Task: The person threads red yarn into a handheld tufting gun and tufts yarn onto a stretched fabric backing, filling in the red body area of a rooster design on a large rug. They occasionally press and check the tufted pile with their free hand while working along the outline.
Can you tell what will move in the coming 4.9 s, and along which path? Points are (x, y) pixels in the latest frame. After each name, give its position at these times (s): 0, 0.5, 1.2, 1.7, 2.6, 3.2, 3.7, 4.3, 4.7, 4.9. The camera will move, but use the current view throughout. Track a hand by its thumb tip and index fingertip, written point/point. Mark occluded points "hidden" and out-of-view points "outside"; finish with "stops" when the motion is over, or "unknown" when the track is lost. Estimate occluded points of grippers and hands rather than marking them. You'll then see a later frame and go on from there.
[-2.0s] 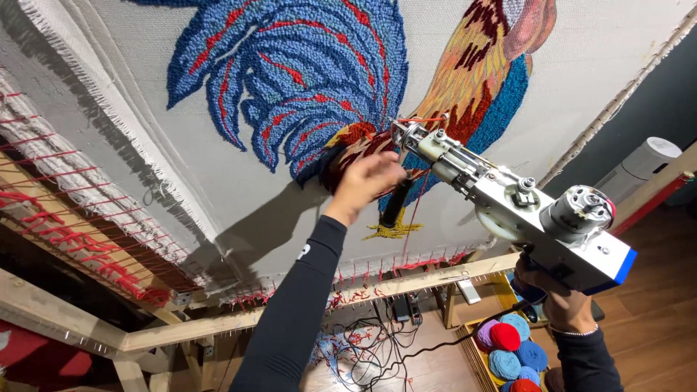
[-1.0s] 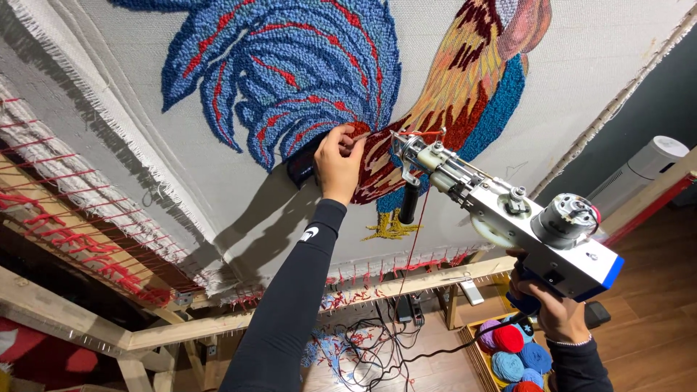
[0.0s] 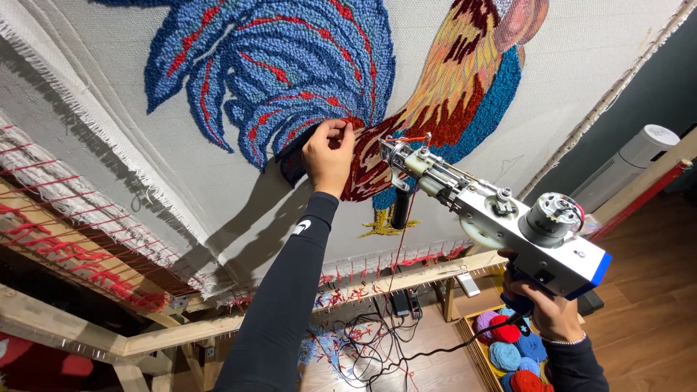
white and blue tufting gun: (501, 219) (498, 220) (494, 215) (488, 209) (476, 194) (411, 195) (412, 192) (416, 193) (417, 198) (418, 204)
left hand: (349, 125)/(344, 127) (352, 124)/(346, 128) (409, 203)/(409, 185) (409, 198)/(404, 202) (405, 187)/(405, 189) (368, 172)/(373, 168) (355, 167)/(371, 159) (379, 169)/(381, 160) (379, 175)/(380, 159) (386, 182)/(379, 173)
right hand: (520, 285)/(506, 255) (520, 287)/(510, 268) (517, 282)/(505, 270) (516, 277)/(507, 275) (491, 259)/(483, 248) (431, 251)/(441, 218) (430, 244)/(439, 210) (455, 228)/(453, 193) (464, 221)/(456, 192) (469, 223)/(456, 190)

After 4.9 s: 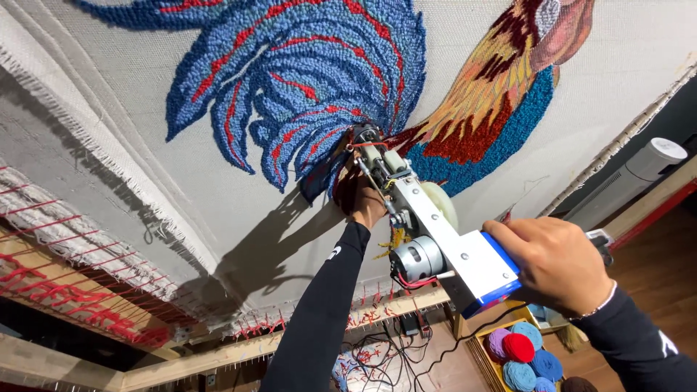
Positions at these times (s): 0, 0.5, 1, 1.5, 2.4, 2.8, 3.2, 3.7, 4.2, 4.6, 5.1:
white and blue tufting gun: (430, 224) (413, 228) (485, 239) (524, 235) (527, 240) (515, 239) (499, 233) (490, 221) (451, 203) (415, 206) (416, 205)
left hand: (390, 195)/(382, 186) (375, 198)/(367, 181) (405, 213)/(405, 216) (403, 217)/(408, 192) (391, 192)/(384, 182) (417, 224)/(422, 208) (411, 224)/(412, 226) (406, 220)/(403, 225) (398, 190)/(397, 191) (367, 185)/(371, 175) (357, 181)/(372, 165)
right hand: (501, 259)/(486, 223) (505, 257)/(479, 224) (545, 304)/(541, 270) (551, 310)/(540, 289) (547, 323)/(526, 284) (546, 316)/(534, 314) (528, 314)/(517, 300) (516, 304)/(501, 272) (482, 274)/(483, 241) (468, 268)/(461, 225) (461, 264)/(460, 218)

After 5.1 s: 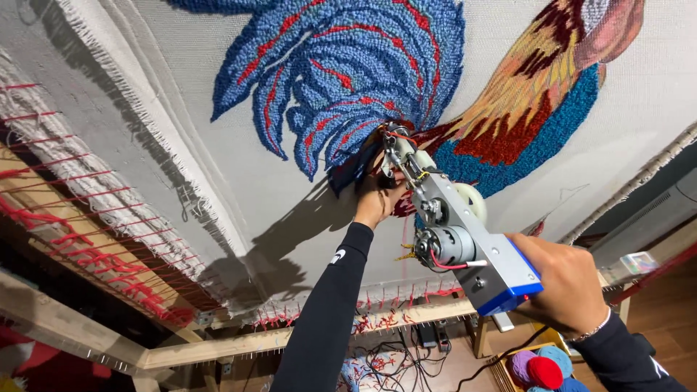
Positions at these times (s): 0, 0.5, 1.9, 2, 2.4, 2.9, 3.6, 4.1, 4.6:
white and blue tufting gun: (454, 221) (446, 225) (564, 241) (563, 241) (566, 245) (562, 251) (561, 252) (562, 252) (563, 258)
left hand: (391, 191)/(408, 177) (389, 188)/(394, 181) (398, 149)/(384, 146) (394, 149)/(384, 145) (394, 172)/(384, 172) (379, 160)/(374, 160) (379, 154)/(375, 153) (385, 164)/(378, 164) (401, 157)/(392, 153)
right hand: (503, 286)/(505, 239) (496, 272)/(492, 241) (582, 327)/(571, 295) (584, 326)/(573, 297) (584, 331)/(568, 295) (587, 338)/(569, 299) (584, 341)/(565, 302) (586, 344)/(572, 312) (585, 347)/(571, 309)

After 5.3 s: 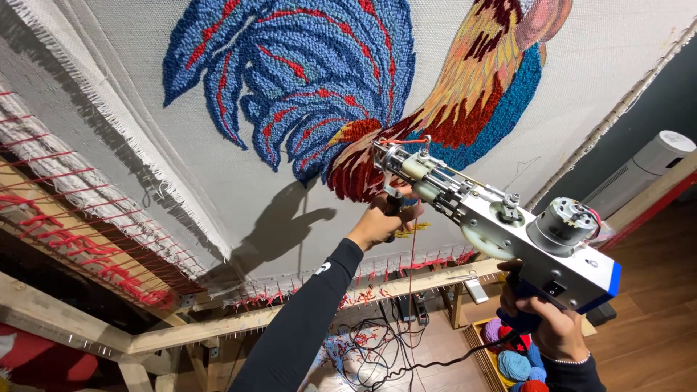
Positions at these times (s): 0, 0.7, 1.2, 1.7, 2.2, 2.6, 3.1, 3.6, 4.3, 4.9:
white and blue tufting gun: (501, 224) (488, 217) (487, 215) (481, 208) (463, 192) (424, 200) (426, 209) (419, 214) (407, 212) (475, 225)
left hand: (418, 212)/(418, 194) (408, 210)/(410, 216) (408, 211)/(408, 218) (402, 208)/(404, 212) (398, 187)/(398, 194) (377, 171)/(386, 174) (381, 186)/(389, 176) (375, 184)/(378, 178) (377, 180)/(376, 173) (408, 199)/(411, 210)
right hand: (529, 302)/(520, 296) (516, 290)/(504, 279) (518, 290)/(508, 288) (506, 283)/(495, 274) (482, 264)/(481, 248) (458, 260)/(461, 213) (447, 264)/(460, 221) (449, 257)/(452, 224) (451, 247)/(443, 218) (520, 278)/(526, 246)

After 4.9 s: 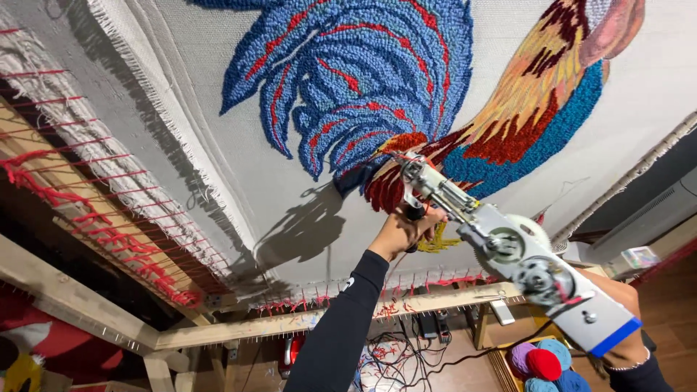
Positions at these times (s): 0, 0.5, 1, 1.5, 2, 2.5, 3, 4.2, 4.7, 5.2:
white and blue tufting gun: (506, 246) (546, 232) (533, 239) (529, 239) (524, 238) (524, 237) (524, 237) (524, 240) stops
left hand: (439, 215)/(439, 226) (450, 209)/(449, 199) (395, 152)/(388, 153) (388, 154)/(380, 150) (386, 146)/(380, 144) (385, 155)/(379, 155) (388, 145)/(382, 145) (387, 146)/(384, 147) (387, 150)/(384, 144) (386, 141)/(381, 141)
right hand: (552, 306)/(560, 272) (564, 315)/(563, 296) (557, 324)/(551, 298) (561, 325)/(555, 316) (549, 326)/(544, 295) (550, 325)/(542, 295) (550, 326)/(546, 302) (555, 328)/(546, 303) (551, 329)/(545, 310) (552, 330)/(548, 309)

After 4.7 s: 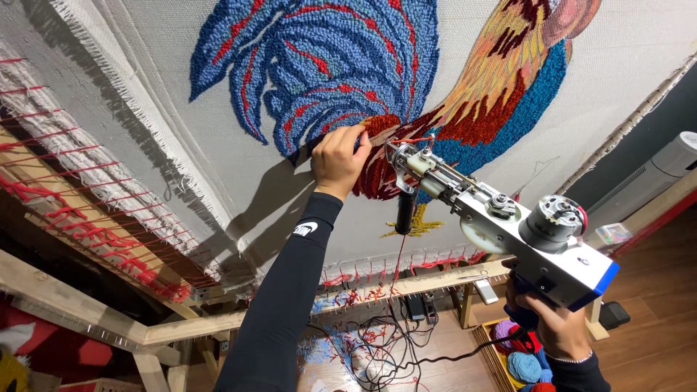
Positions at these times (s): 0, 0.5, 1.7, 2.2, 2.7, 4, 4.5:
left hand: (364, 134)/(361, 129) (364, 126)/(359, 126) (360, 133)/(354, 134) (364, 130)/(359, 133) (356, 140)/(353, 137) (367, 166)/(363, 162) (415, 199)/(417, 199)

